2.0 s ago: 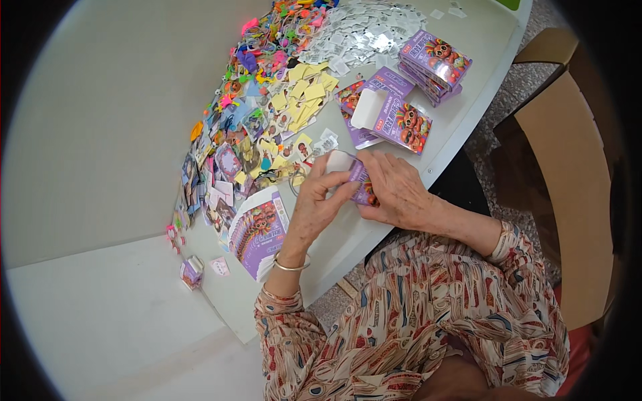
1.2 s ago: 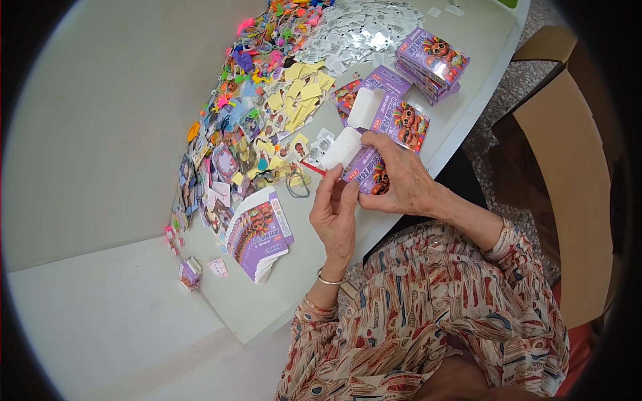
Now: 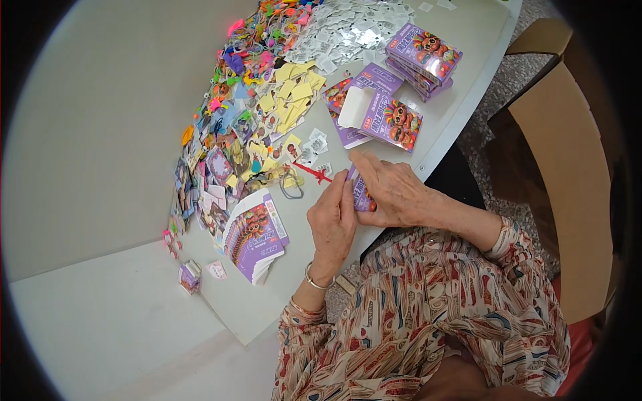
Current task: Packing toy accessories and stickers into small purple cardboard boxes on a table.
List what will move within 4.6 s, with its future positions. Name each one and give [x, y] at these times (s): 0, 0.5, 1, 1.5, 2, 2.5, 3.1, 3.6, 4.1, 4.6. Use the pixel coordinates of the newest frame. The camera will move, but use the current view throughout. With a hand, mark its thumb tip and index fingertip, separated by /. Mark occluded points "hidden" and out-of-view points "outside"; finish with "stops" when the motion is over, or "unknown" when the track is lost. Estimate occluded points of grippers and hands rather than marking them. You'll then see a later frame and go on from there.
small purple cardboard box: [363, 188] [363, 193] [366, 197] [366, 204] [363, 196] [365, 197] [319, 248] stops
small purple cardboard box: [389, 120] [389, 120] [389, 120] [389, 120] [389, 120] [389, 120] [385, 119] [396, 131] [395, 161] [408, 168]
red plastic toy sword: [314, 172] [314, 172] [314, 172] [314, 172] [314, 172] [314, 172] [314, 172] [314, 172] [314, 184] [308, 185]
left hand: [348, 185]/[344, 172] [347, 199]/[344, 181] [351, 203]/[353, 186] [349, 217]/[344, 189] [337, 207]/[342, 191] [350, 209]/[349, 194] [290, 225]/[285, 214] [324, 178]/[321, 165] [328, 181]/[320, 172] [323, 172]/[312, 168]
right hand: [361, 207]/[357, 155] [361, 213]/[356, 158] [366, 213]/[355, 163] [363, 217]/[352, 169] [362, 214]/[355, 162] [364, 214]/[358, 164] [385, 150]/[404, 90] [399, 156]/[409, 106] [404, 181]/[402, 133] [407, 192]/[409, 136]

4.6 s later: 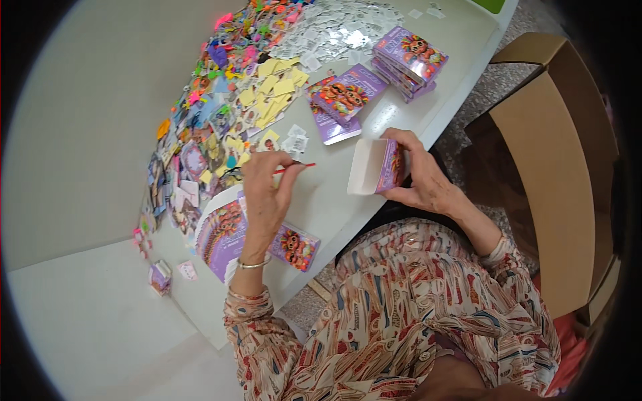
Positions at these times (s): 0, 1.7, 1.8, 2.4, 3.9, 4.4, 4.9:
small purple cardboard box: [387, 166] [365, 167] [365, 167] [348, 172] [348, 167] [352, 166] [355, 167]
red plastic toy sword: [295, 167] [340, 159] [339, 159] hidden hidden [326, 158] [330, 158]
yellow-backed sticker: hidden [269, 146] [270, 146] [315, 172] hidden hidden hidden
left hand: [300, 168]/[290, 164] [274, 149]/[266, 143] [276, 149]/[267, 143] [305, 160]/[305, 152] [297, 149]/[297, 148] [277, 147]/[278, 146] [274, 140]/[277, 132]
right hand: [385, 191]/[389, 135] [360, 196]/[374, 140] [360, 197]/[373, 141] [351, 199]/[358, 149] [350, 195]/[359, 143] [351, 193]/[363, 141] [352, 193]/[366, 139]

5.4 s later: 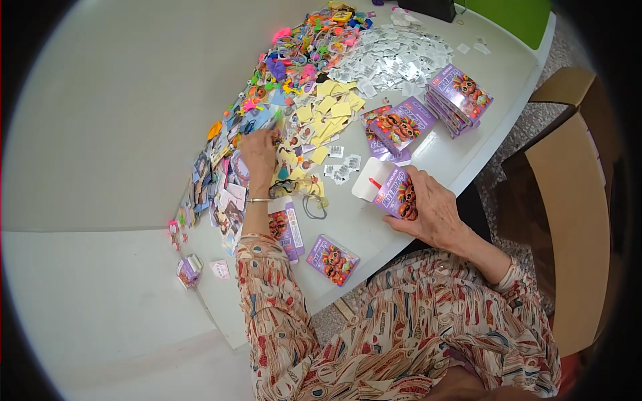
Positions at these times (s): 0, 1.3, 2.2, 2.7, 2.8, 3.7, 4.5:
small purple cardboard box: [396, 193] [398, 196] [403, 192] [399, 199] [399, 196] [408, 196] [408, 203]
red plastic toy sword: [375, 183] hidden [375, 196] [377, 200] [377, 200] [379, 206] hidden
left hand: [272, 131]/[267, 131] [369, 188]/[368, 178] [367, 205]/[365, 191] [375, 217]/[375, 200] [376, 219]/[374, 198] [363, 218]/[367, 201] [387, 196]/[396, 178]
right hand: [390, 219]/[408, 165] [395, 216]/[410, 174] [399, 210]/[416, 167] [401, 221]/[411, 175] [403, 216]/[412, 172] [408, 220]/[419, 170] [398, 223]/[418, 176]

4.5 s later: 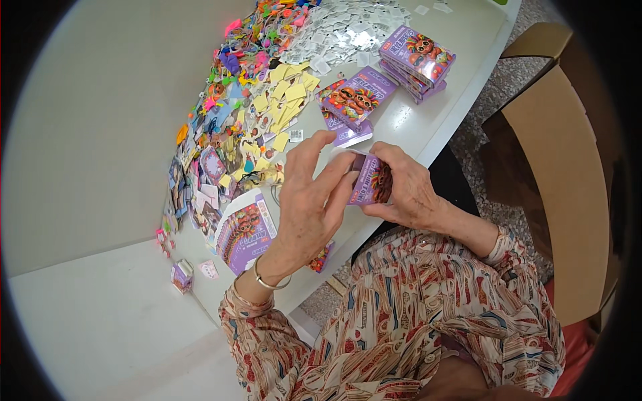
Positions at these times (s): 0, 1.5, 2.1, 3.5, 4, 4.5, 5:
small purple cardboard box: [371, 180] [346, 187] [355, 186] [362, 172] [372, 176] [367, 184] [364, 188]
red plastic toy sword: hidden [349, 159] [346, 164] [358, 143] hidden hidden hidden
gray plastic toy loop: hidden [266, 198] [315, 175] hidden hidden hidden hidden
left hand: [344, 178]/[351, 157] [256, 200]/[256, 191] [297, 177]/[299, 167] [358, 193]/[331, 158] [365, 190]/[353, 159] [351, 180]/[351, 163] [351, 186]/[349, 167]
right hand: [367, 202]/[378, 151] [366, 199]/[368, 154] [366, 210]/[368, 157] [362, 201]/[373, 126] [371, 197]/[366, 137] [369, 201]/[364, 143] [370, 207]/[364, 147]

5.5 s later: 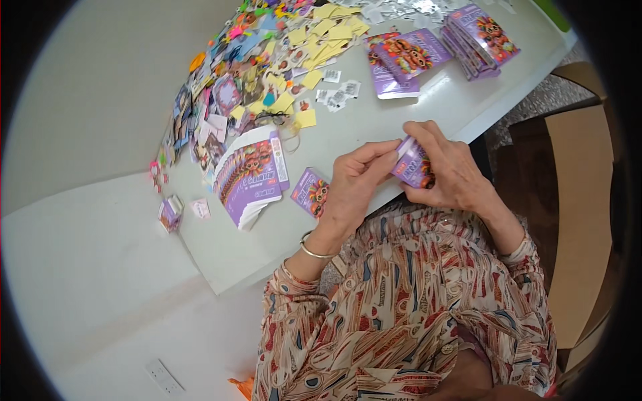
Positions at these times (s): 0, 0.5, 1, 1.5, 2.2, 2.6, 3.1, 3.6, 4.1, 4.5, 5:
small purple cardboard box: [413, 164] [407, 167] [411, 167] [411, 179] [325, 206] stops
small purple cardboard box: [411, 54] [411, 54] [411, 54] [411, 54] [411, 54] [406, 57] [434, 98] [425, 127] [401, 135] [397, 142] [395, 136]
left hand: [392, 155]/[400, 143] [380, 163]/[394, 145] [387, 166]/[396, 146] [401, 183]/[404, 162] [306, 182]/[299, 162] [382, 85]/[357, 52] [434, 152]/[445, 132] [319, 103]/[312, 91] [308, 99]/[305, 95] [353, 138]/[358, 122] [313, 128]/[305, 114]
right hand: [411, 184]/[408, 124] [405, 187]/[404, 128] [406, 189]/[404, 131] [407, 192]/[409, 146] [418, 97]/[433, 52] [424, 88]/[409, 53] [445, 105]/[444, 88] [424, 152]/[441, 113] [404, 167]/[417, 113] [400, 172]/[410, 116] [400, 167]/[412, 114]

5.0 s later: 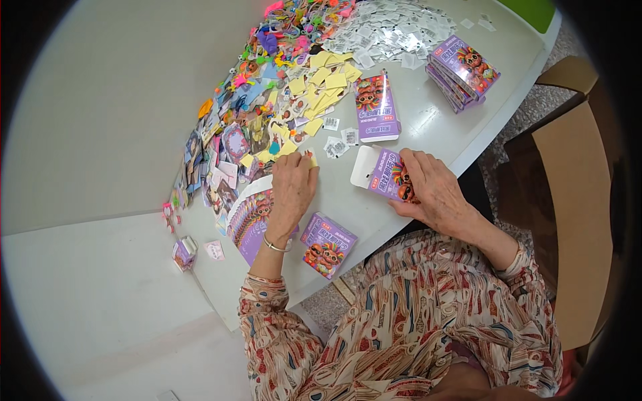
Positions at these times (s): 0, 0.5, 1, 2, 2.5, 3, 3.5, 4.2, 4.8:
small purple cardboard box: [391, 175] [383, 176] [392, 175] [412, 160] [397, 163] [401, 165] [397, 167] [413, 163] [413, 163]
yellow-backed sticker: [312, 159] [334, 154] hidden hidden hidden hidden hidden hidden hidden
tangled bunch of elastic hair ties: [279, 170] [279, 170] [279, 170] [279, 170] [279, 170] [279, 170] [278, 153] [318, 154] [323, 151]
left hand: [317, 172]/[308, 159] [329, 152]/[328, 151] [348, 149]/[355, 146] [321, 122]/[319, 120] [368, 152]/[370, 142] [273, 175]/[275, 159] [260, 149]/[266, 144] [299, 144]/[308, 140] [308, 148]/[314, 143]
right hand: [398, 203]/[404, 153] [387, 206]/[394, 152] [392, 201]/[403, 152] [407, 187]/[426, 136] [397, 190]/[408, 139] [398, 191]/[412, 140] [394, 194]/[407, 142] [333, 152]/[330, 135] [319, 125]/[326, 136]

